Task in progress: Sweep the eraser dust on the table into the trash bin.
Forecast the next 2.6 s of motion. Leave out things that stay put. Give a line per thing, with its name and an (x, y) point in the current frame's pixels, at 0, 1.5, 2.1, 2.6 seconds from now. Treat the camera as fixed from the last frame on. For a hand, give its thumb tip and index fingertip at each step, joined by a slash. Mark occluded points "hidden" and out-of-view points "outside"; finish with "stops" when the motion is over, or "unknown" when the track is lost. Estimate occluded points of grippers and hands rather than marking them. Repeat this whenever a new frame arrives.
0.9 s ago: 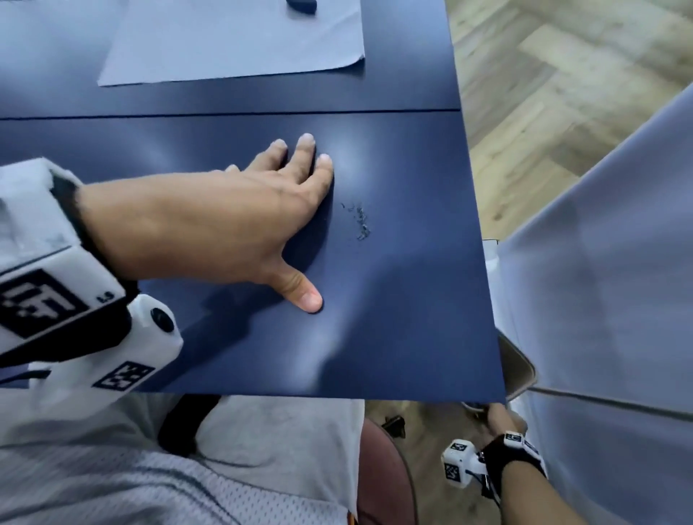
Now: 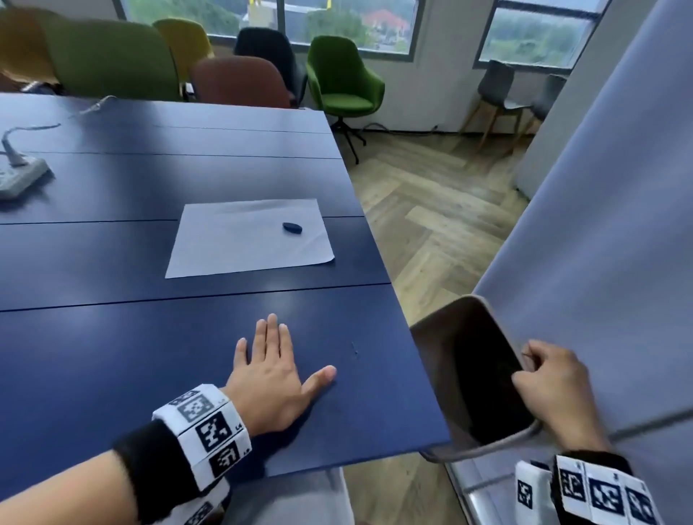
beige rectangular trash bin: (468, 377) (473, 407) (465, 400) (449, 364)
left hand: (338, 364)/(283, 322) (320, 377)/(255, 347) (418, 319)/(389, 312) (510, 393)/(470, 383)
right hand: (529, 383)/(541, 381) (541, 432)/(559, 434) (517, 420)/(534, 423) (482, 397)/(504, 419)

